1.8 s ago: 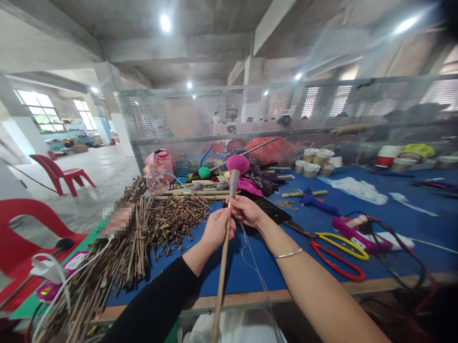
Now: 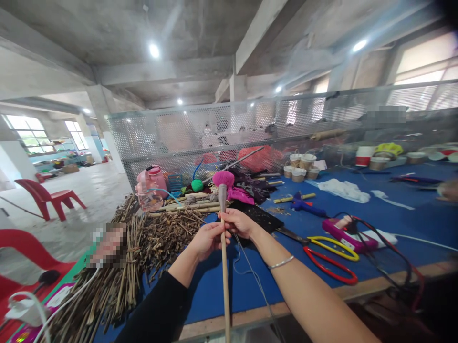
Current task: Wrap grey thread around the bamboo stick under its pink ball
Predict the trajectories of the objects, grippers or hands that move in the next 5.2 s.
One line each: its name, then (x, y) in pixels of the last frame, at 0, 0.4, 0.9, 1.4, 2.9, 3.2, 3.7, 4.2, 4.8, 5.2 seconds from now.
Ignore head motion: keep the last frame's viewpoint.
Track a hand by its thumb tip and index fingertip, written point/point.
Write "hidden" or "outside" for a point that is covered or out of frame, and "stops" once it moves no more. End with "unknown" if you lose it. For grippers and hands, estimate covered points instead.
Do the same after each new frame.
bamboo stick with pink ball: (224, 250) (222, 248) (221, 248) (220, 250) (222, 257) (219, 258) (210, 260) (217, 257) stops
grey thread: (247, 264) (246, 261) (245, 260) (245, 261) (245, 259) stops
left hand: (226, 224)/(228, 228) (227, 228)/(224, 231) (228, 230)/(222, 233) (227, 229)/(219, 232) (225, 232)/(227, 231) (226, 228)/(221, 230) (225, 227)/(220, 231) (225, 230)/(218, 232) (224, 228)/(221, 233) (222, 225)/(224, 229)

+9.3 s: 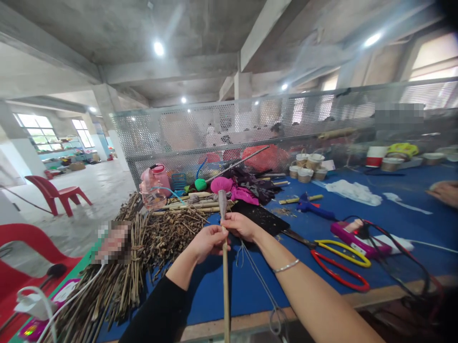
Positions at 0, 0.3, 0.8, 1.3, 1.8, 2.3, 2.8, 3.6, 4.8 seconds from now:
bamboo stick with pink ball: (225, 253) (225, 258) (227, 255) (220, 257) (220, 254) (215, 253) (212, 257) (215, 259) (219, 247)
left hand: (230, 233)/(227, 235) (231, 235)/(229, 234) (230, 230)/(227, 234) (229, 228)/(226, 232) (228, 229)/(224, 231) (226, 225)/(222, 231) (226, 227)/(221, 232) (225, 226)/(222, 216) (208, 172)/(206, 178)
right hand: (220, 223)/(223, 225) (221, 222)/(222, 224) (223, 218)/(223, 221) (222, 217)/(222, 220) (222, 217)/(222, 220) (221, 215)/(224, 220) (219, 216)/(222, 221) (222, 215)/(222, 218) (213, 230)/(220, 231)

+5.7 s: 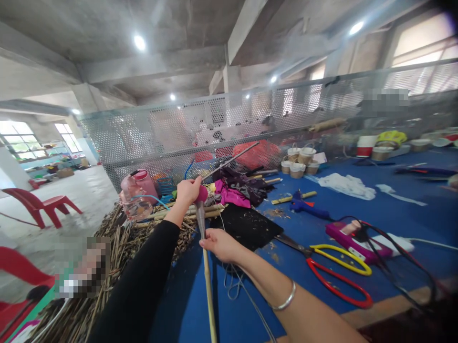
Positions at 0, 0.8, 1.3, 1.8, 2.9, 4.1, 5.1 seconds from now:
bamboo stick with pink ball: (205, 257) (198, 257) (205, 277) (207, 289) (206, 289) (209, 283) hidden
grey thread: (235, 280) (241, 298) (241, 292) (241, 290) (238, 282) (232, 276) (228, 310)
left hand: (201, 177)/(198, 189) (192, 167)/(185, 149) unknown
right hand: (200, 246)/(206, 248) (192, 232)/(197, 233) (200, 238)/(208, 243) (203, 238)/(210, 241) (208, 240)/(212, 240) (207, 235)/(212, 238) unknown

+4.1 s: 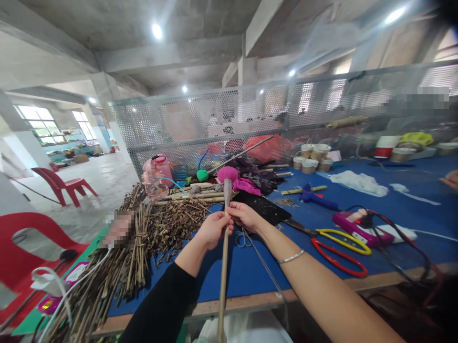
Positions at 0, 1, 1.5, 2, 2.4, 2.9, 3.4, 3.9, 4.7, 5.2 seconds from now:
bamboo stick with pink ball: (225, 246) outside outside (211, 318) (182, 302) (212, 310) (225, 271) (222, 271) (224, 232) (222, 239)
grey thread: (246, 242) (256, 238) (256, 238) (256, 238) (256, 238) (256, 238) (268, 299) (258, 274) (250, 241) (253, 247)
right hand: (225, 209)/(228, 213) outside/(263, 304) (262, 333)/(243, 273) (267, 263)/(265, 233) (262, 261)/(261, 236) (216, 247)/(223, 249) (240, 278)/(228, 254) (253, 251)/(275, 276) (230, 203)/(240, 210) (230, 207)/(238, 216)

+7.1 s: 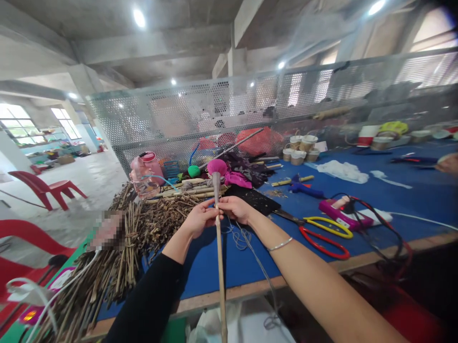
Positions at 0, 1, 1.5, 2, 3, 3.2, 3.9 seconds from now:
bamboo stick with pink ball: (219, 242) (206, 230) (190, 232) (190, 238) (195, 217) (195, 216) (195, 220)
grey thread: (242, 238) (241, 240) (237, 249) (232, 260) (237, 197) (242, 191) (242, 184)
left hand: (221, 210)/(221, 200) (208, 192)/(213, 196) (190, 189)/(193, 192) (197, 193)/(200, 197) stops
right hand: (216, 203)/(218, 207) (219, 215)/(213, 208) unknown

